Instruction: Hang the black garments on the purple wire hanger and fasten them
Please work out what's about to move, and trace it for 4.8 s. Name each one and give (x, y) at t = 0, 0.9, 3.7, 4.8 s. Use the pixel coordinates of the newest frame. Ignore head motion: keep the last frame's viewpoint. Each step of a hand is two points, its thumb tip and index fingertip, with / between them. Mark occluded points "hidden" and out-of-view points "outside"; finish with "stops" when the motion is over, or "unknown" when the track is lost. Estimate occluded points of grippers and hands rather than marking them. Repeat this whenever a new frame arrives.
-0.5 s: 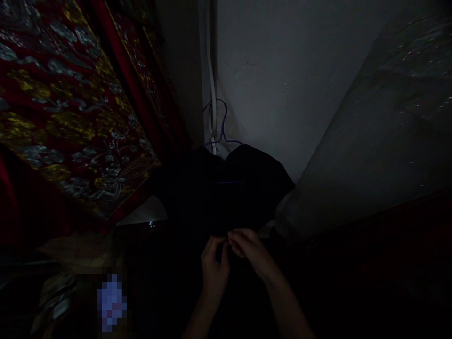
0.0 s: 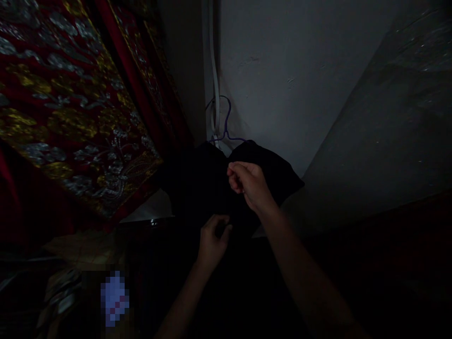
black garment: (222, 217) (205, 223) (218, 250) (234, 232)
right hand: (229, 164)/(230, 175) (225, 219)/(224, 233) (259, 174)/(266, 188) unknown

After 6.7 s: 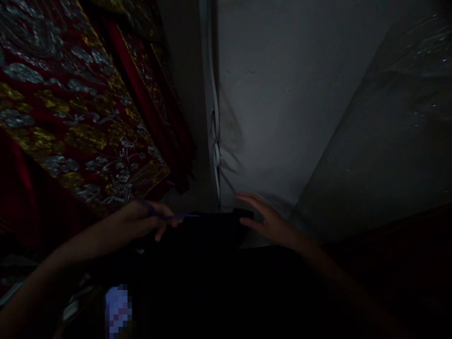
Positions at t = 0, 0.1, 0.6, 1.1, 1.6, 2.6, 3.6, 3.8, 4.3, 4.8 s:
black garment: (198, 268) (200, 262) (208, 215) (220, 222) (219, 224) (219, 223) (213, 220) (215, 219) (216, 223) (203, 226)
purple wire hanger: (166, 217) (161, 194) (203, 129) (212, 147) stops
left hand: (167, 221)/(173, 227) (166, 196)/(173, 193) (177, 193)/(179, 177) (214, 234)/(211, 238) (219, 249)/(199, 234) (221, 249)/(216, 241) (219, 237)/(219, 238) (217, 230)/(218, 228) (211, 167)/(213, 169) (167, 216)/(167, 216)
right hand: (241, 219)/(234, 200) (243, 205)/(235, 202) (277, 145)/(271, 137) (287, 179)/(285, 175) (218, 244)/(223, 242) (224, 244)/(226, 254) (227, 174)/(221, 183) (221, 171)/(215, 180) (222, 178)/(219, 186) (222, 230)/(220, 242)

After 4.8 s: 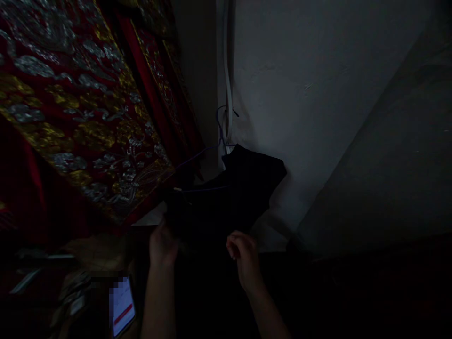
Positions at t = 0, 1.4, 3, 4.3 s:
black garment: (210, 231) (214, 260) (234, 247) (230, 233)
left hand: (173, 218)/(174, 218) (185, 218)/(184, 226) (183, 170)/(192, 167) (192, 152)/(190, 157)
right hand: (231, 236)/(229, 249) (255, 178)/(260, 189) (292, 172)/(292, 164) (297, 168)/(275, 170)

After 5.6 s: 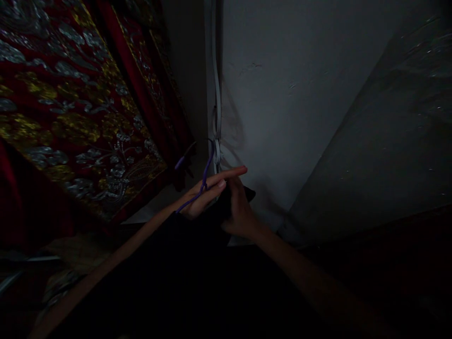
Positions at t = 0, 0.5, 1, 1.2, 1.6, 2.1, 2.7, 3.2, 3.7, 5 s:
black garment: (187, 278) (208, 262) (215, 248) (222, 250) (202, 245) (214, 249) (220, 245) (221, 251) (196, 241) (210, 272)
purple wire hanger: (203, 192) (219, 182) (217, 166) (224, 170) stops
left hand: (231, 183)/(248, 177) (195, 185)/(204, 182) (152, 221)/(166, 211) (178, 234)/(171, 225) (186, 241)/(180, 234) (198, 249)/(193, 241) (235, 255)/(237, 258) (228, 193)/(229, 194) (142, 191)/(158, 188) (192, 239)/(195, 240)
right hand: (216, 212)/(224, 178) (273, 198)/(276, 204) (267, 182)/(266, 187) (278, 197)/(284, 193) (218, 223)/(217, 246) (218, 242)/(222, 262) (234, 190)/(229, 198) (233, 193)/(228, 203) (221, 237)/(218, 245) (237, 189)/(233, 195)

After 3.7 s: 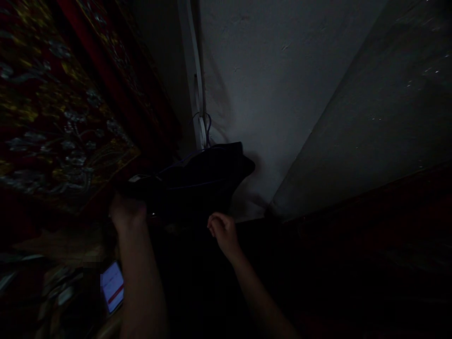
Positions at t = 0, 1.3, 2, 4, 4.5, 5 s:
black garment: (187, 226) (203, 253) (204, 251) (216, 230) (192, 264) (173, 242)
purple wire hanger: (207, 146) (207, 146) (207, 146) (207, 151) (186, 175) (142, 171)
left hand: (121, 182)/(141, 177) (184, 224)/(187, 226) (148, 190)/(157, 180) (170, 164)/(175, 160) (190, 182)/(191, 172) (132, 181)/(142, 175)
right hand: (212, 220)/(209, 227) (227, 172)/(223, 177) (232, 182)/(239, 193) (269, 166)/(266, 175) (248, 284)/(230, 243) (236, 176)/(234, 172)

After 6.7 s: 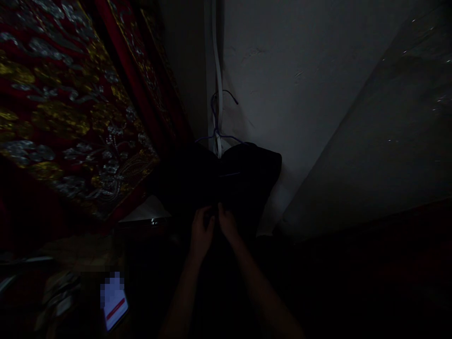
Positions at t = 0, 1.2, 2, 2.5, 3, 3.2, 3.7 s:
black garment: (215, 217) (222, 217) (221, 222) (215, 218) (204, 235) (211, 240) (221, 266)
left hand: (212, 217)/(211, 208) (218, 237)/(220, 236) (216, 199)/(216, 185) (189, 163)/(191, 163) (154, 220)/(155, 229) (165, 215)/(171, 214) (210, 219)/(215, 209)
right hand: (216, 204)/(215, 218) (219, 231)/(218, 240) (227, 179)/(225, 186) (223, 194)/(221, 200) (229, 226)/(227, 234) (230, 221)/(230, 222) (222, 222)/(217, 229)

